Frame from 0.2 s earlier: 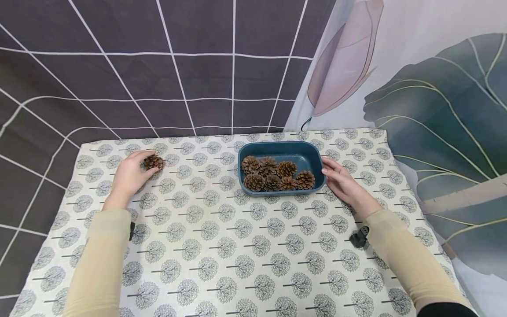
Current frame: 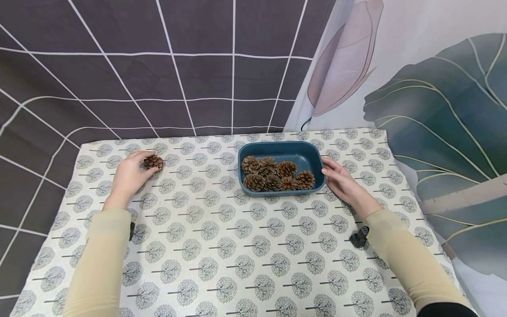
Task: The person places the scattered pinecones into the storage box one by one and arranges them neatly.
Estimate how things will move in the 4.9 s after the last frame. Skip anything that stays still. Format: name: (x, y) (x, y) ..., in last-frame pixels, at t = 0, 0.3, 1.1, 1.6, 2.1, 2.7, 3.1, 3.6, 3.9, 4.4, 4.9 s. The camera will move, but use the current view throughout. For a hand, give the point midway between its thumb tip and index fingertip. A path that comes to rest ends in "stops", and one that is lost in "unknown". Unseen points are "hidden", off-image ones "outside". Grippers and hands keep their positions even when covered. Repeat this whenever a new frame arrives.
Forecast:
brown pinecone: (153, 163) (154, 163) (177, 157) (203, 152) (230, 147) (260, 146) (278, 151) (296, 155) (302, 156) (306, 159) (304, 164)
left hand: (157, 160) (157, 160) (179, 154) (205, 149) (234, 144) (265, 144) (283, 148) (303, 153) (310, 154) (314, 156) (312, 161)

